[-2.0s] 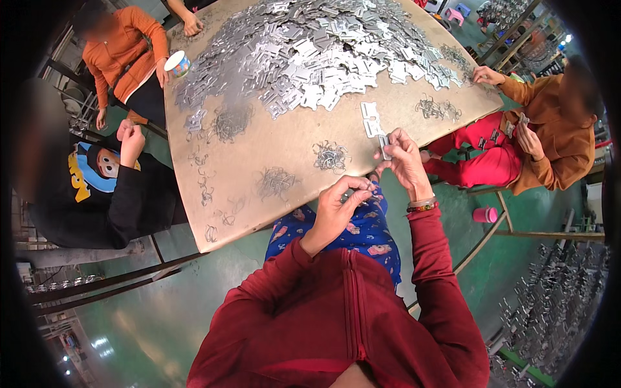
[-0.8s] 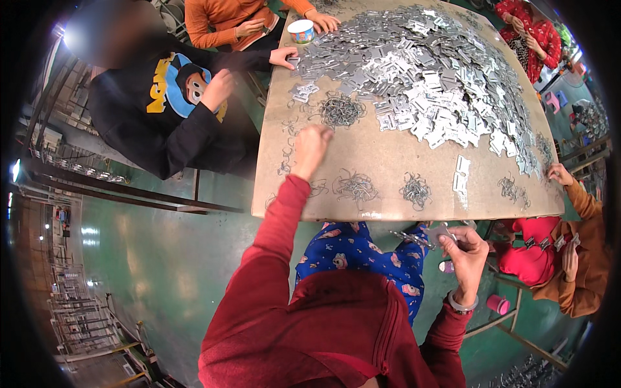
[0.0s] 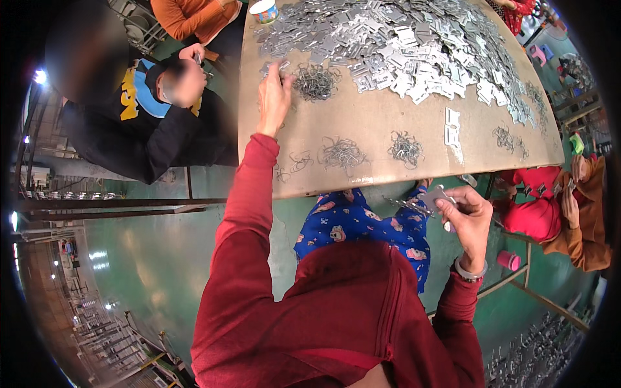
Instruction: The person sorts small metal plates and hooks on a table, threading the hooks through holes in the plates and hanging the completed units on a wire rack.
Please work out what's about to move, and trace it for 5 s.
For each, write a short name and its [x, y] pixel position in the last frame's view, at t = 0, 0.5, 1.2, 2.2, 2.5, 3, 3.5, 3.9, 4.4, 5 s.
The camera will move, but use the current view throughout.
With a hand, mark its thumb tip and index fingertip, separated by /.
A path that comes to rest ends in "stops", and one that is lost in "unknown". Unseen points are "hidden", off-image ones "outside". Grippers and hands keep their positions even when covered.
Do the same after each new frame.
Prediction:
chain of hooked metal plates: [423, 202] [411, 210] [406, 196] [430, 200] [436, 198] [434, 208] [425, 191] [420, 187] [410, 195] [442, 191]
notched silver metal plate: [451, 135] [451, 135] [451, 135] [451, 135] [451, 135] [451, 137] [432, 160] [431, 177] [433, 185] [462, 182]
left hand: [292, 76]/[290, 70] [394, 143]/[396, 138] [305, 109]/[304, 105] [426, 201]/[425, 198] [432, 199]/[428, 192] [428, 208]/[427, 205] [426, 192]/[426, 188] [428, 196]/[424, 189] [293, 106]/[292, 104] [347, 120]/[352, 114]
right hand: [437, 202]/[443, 196] [429, 207]/[432, 202] [422, 195]/[420, 187] [435, 211]/[436, 201] [448, 200]/[454, 188] [451, 138]/[461, 123] [443, 171]/[447, 156] [439, 187]/[450, 180] [439, 195]/[451, 190] [468, 194]/[481, 191]

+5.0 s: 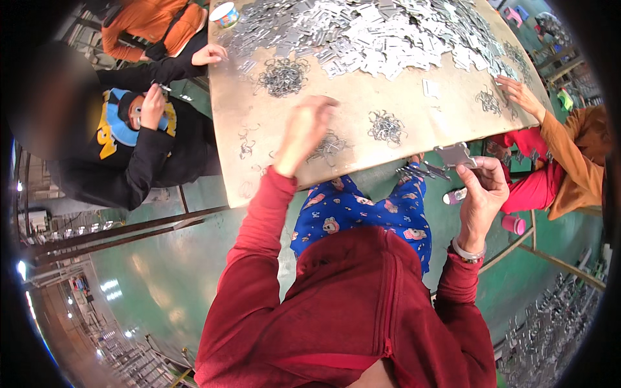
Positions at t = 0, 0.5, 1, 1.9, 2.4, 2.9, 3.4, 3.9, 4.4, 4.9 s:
chain of hooked metal plates: [434, 168] [432, 180] [417, 178] [419, 185] [420, 181] [419, 183] [420, 182] [421, 186] [419, 187] [414, 190]
notched silver metal plate: [454, 155] [455, 168] [444, 168] [445, 172] [446, 170] [442, 174] [444, 174] [441, 179] [436, 180] [434, 183]
left hand: [324, 106]/[328, 100] [230, 126]/[232, 122] [221, 179]/[220, 178] [238, 181]/[235, 179] [237, 179]/[234, 177] [302, 136]/[300, 134] [275, 88]/[274, 80] [282, 63]/[284, 57] [280, 92]/[275, 87] [274, 83]/[276, 75]
right hand: [462, 168]/[475, 163] [465, 176]/[476, 173] [459, 174]/[468, 169] [459, 178]/[467, 175] [463, 175]/[470, 171] [455, 178]/[466, 177] [456, 178]/[467, 178] [453, 184]/[465, 183] [445, 186]/[457, 182] [446, 188]/[457, 185]

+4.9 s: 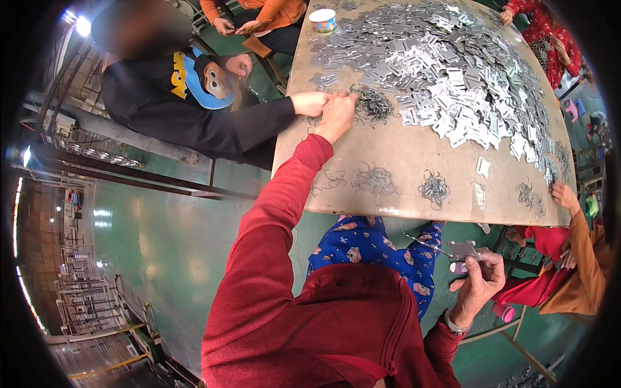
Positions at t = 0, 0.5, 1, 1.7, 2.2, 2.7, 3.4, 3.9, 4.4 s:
chain of hooked metal plates: [442, 250] [442, 246] [436, 243] [454, 224] [445, 232] [445, 236] [491, 237] [522, 339] hidden
notched silver metal plate: [463, 250] [463, 245] [453, 243] [454, 224] [452, 229] [452, 231] hidden hidden hidden
left hand: [352, 106]/[356, 99] [382, 126]/[371, 116] [359, 99]/[359, 97] [364, 109]/[360, 103] [429, 166]/[432, 165] [459, 215]/[459, 216] [480, 224]/[485, 222] [539, 288]/[557, 271] [467, 241]/[469, 241]
right hand: [468, 257]/[478, 258] [470, 254]/[481, 254] [459, 252]/[471, 250] [453, 237]/[459, 232] [454, 243]/[465, 230] [457, 241]/[464, 234] [497, 245]/[507, 231] [542, 334]/[546, 335] unknown

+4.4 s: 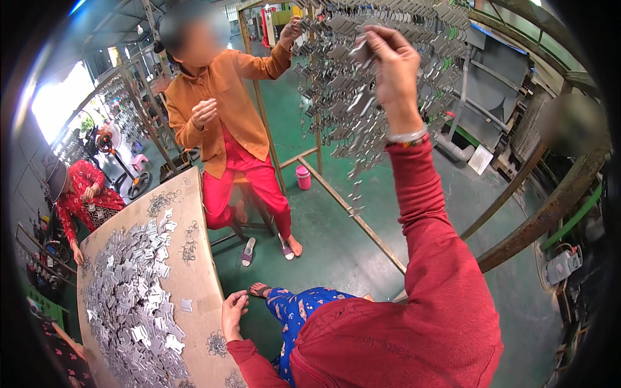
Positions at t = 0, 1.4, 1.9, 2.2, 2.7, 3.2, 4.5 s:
notched silver metal plate: [186, 305] [186, 305] [194, 305] [188, 297] [207, 315] [216, 334] [209, 341]
left hand: [245, 297]/[246, 293] [259, 303]/[260, 299] [268, 367]/[271, 365] [236, 386]/[237, 385] outside outside [203, 357]/[203, 353]

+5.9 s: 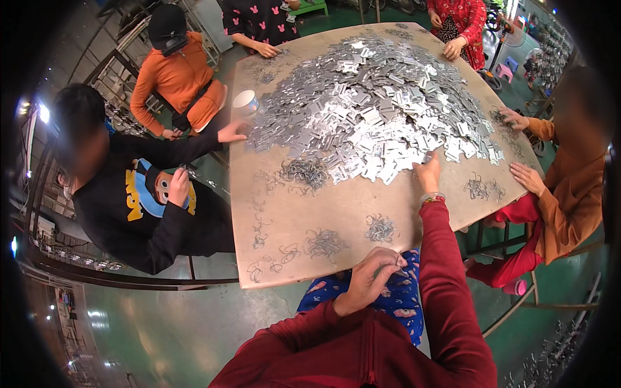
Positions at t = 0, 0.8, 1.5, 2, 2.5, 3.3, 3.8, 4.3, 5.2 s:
notched silver metal plate: [398, 271] [406, 264] [404, 264] [413, 268] hidden hidden [418, 274] hidden hidden
notched silver metal plate: [423, 158] [421, 217] [414, 248] [419, 252] [414, 269] [409, 262] [416, 268] [411, 278] hidden
notched silver metal plate: hidden hidden hidden hidden hidden hidden hidden [437, 155] [426, 240]
left hand: [395, 265]/[396, 264] [407, 251]/[407, 249] [343, 223]/[344, 212] [295, 184]/[294, 182] [307, 180]/[304, 178] [410, 254]/[411, 253] [408, 268]/[411, 265] [401, 273]/[401, 270] [409, 264]/[412, 263]
right hand: [417, 161]/[428, 152] [428, 216]/[425, 209] [422, 247]/[424, 239] [428, 251]/[429, 243] [425, 266]/[425, 259] [418, 267]/[420, 260] [450, 227]/[442, 226] [439, 152]/[431, 159] [428, 246]/[433, 225]

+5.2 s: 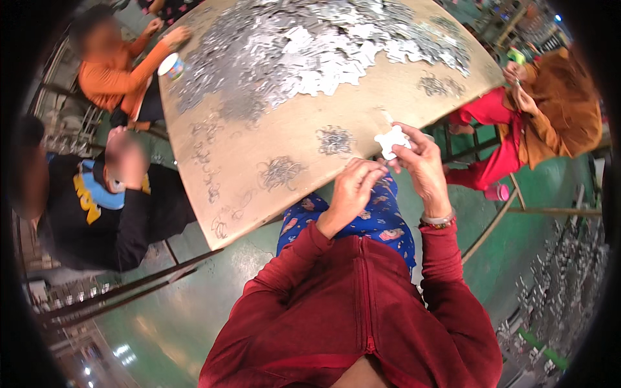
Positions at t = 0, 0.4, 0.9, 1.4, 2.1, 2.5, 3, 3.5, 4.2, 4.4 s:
notched silver metal plate: [392, 142] [398, 143] [396, 147] [401, 159] [376, 169] [385, 162] [384, 167] [384, 182] [387, 187] hidden
left hand: [379, 172]/[383, 170] [382, 178]/[384, 176] [383, 177]/[386, 176] [385, 187]/[386, 184] [240, 136]/[238, 136] [364, 145]/[366, 141] [377, 157]/[379, 155] [374, 179]/[378, 175] [376, 184]/[378, 181] [378, 184]/[381, 182]
right hand: [396, 147]/[396, 125] [398, 148]/[400, 126] [397, 151]/[398, 130] [403, 163]/[408, 152] [380, 172]/[381, 164] [391, 166]/[394, 160] [383, 174]/[387, 167] [379, 92]/[369, 86] [345, 74]/[346, 68] [352, 73]/[354, 77]

